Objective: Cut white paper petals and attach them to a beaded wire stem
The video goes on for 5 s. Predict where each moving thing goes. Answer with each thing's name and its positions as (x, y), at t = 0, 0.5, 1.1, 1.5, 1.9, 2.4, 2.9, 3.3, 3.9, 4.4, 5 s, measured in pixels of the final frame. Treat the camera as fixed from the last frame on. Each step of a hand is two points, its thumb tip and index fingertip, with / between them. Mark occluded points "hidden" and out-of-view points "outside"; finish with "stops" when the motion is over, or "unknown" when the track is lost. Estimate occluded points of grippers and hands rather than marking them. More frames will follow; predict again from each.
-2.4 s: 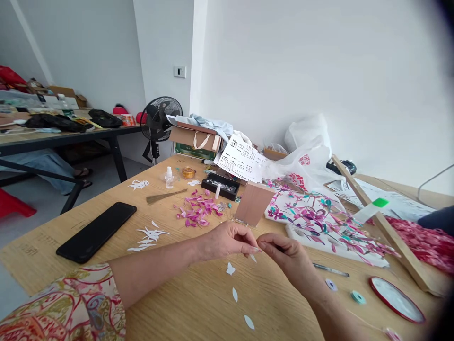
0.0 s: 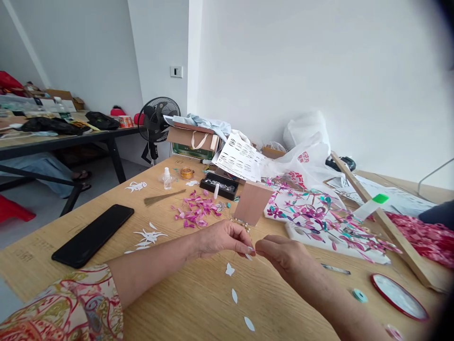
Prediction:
white paper petal on thin wire stem: (249, 256) (249, 250) (250, 241) (250, 240) (251, 239) (253, 240) (253, 242) (251, 243) (247, 243) (242, 257) (245, 240)
thin pale pink thread: (255, 251) (257, 244) (254, 241) (254, 242) (255, 239) (256, 241) (257, 240) (254, 241) (249, 244) (253, 250) (248, 246)
left hand: (255, 252)/(253, 250) (256, 247)/(253, 246) (255, 239)/(251, 239) (253, 236)/(250, 237) (255, 238)/(252, 238) (257, 242)/(253, 241) (254, 236)/(254, 240) (255, 239)/(254, 242) (250, 238)/(251, 241) (249, 254)/(252, 257) (249, 233)/(247, 234)
right hand: (262, 248)/(260, 261) (267, 247)/(261, 252) (252, 240)/(254, 243) (252, 243)/(251, 239) (254, 236)/(257, 247) (256, 238)/(259, 245) (259, 238)/(261, 245) (256, 239)/(258, 245) (249, 243)/(248, 252) (257, 248)/(255, 255) (251, 249)/(248, 255)

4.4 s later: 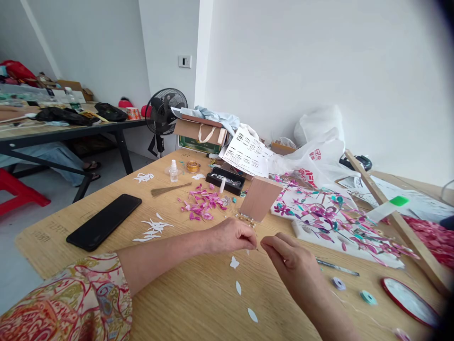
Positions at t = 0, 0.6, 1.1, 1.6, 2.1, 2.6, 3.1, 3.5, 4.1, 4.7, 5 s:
white paper petal on thin wire stem: (248, 251) (252, 235) (254, 248) (252, 235) (254, 243) (254, 239) (255, 251) (254, 243) stops
left hand: (256, 249)/(259, 252) (257, 228)/(255, 229) (255, 248)/(258, 253) (260, 231)/(256, 232) (255, 243)/(257, 248) (263, 234)/(259, 235) (257, 251)/(258, 257) (265, 237)/(259, 237) (265, 239)/(257, 238) (262, 234)/(261, 238) (262, 238)/(261, 241)
right hand: (265, 244)/(261, 251) (258, 245)/(255, 250) (268, 246)/(262, 252) (257, 246)/(253, 249) (267, 248)/(260, 250) (259, 246)/(252, 248) (269, 249)/(263, 254) (262, 246)/(258, 253) (256, 248)/(253, 258) (273, 236)/(270, 247) (265, 240)/(267, 250)

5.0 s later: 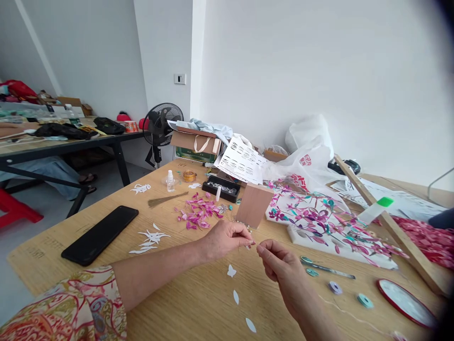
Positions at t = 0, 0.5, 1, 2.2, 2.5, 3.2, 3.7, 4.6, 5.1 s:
white paper petal on thin wire stem: (249, 246) (248, 249) (249, 254) (246, 245) (246, 244) (249, 245) (247, 248) (245, 239) (250, 262)
thin pale pink thread: (256, 246) (270, 262) (258, 247) (258, 246) (252, 245) (253, 245) (249, 249) (248, 246) (260, 253)
left hand: (255, 243)/(255, 247) (259, 243)/(253, 245) (258, 249)/(254, 250) (254, 239)/(250, 240) (254, 237)/(249, 239) (257, 240)/(254, 242) (250, 247)/(253, 252) (249, 231)/(248, 234) (257, 260)/(258, 264)
right hand: (258, 245)/(261, 256) (290, 245)/(284, 244) (264, 250)/(257, 251) (262, 246)/(262, 248) (252, 248)/(252, 253) (254, 248)/(253, 256) (254, 253)/(251, 262) (249, 250)/(248, 254) (263, 248)/(259, 254)

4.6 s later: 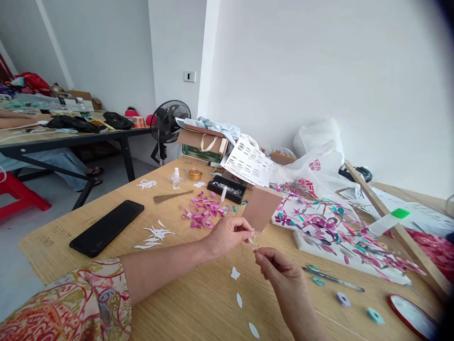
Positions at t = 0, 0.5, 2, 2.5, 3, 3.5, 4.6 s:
white paper petal on thin wire stem: (252, 242) (257, 267) (256, 248) (253, 245) (258, 268) (252, 248) (260, 256)
thin pale pink thread: (255, 250) (267, 258) (259, 252) (255, 251) (268, 258) (253, 253) (264, 254)
left hand: (257, 235)/(254, 238) (264, 265)/(265, 269) (262, 242)/(260, 245) (253, 242)/(253, 247) (265, 264)/(265, 266) (254, 242)/(255, 247) (266, 250)/(261, 251)
right hand: (256, 254)/(254, 258) (271, 254)/(266, 259) (259, 253)/(255, 257) (263, 264)/(258, 270) (270, 255)/(267, 262) (261, 262)/(254, 268) (261, 256)/(257, 264)

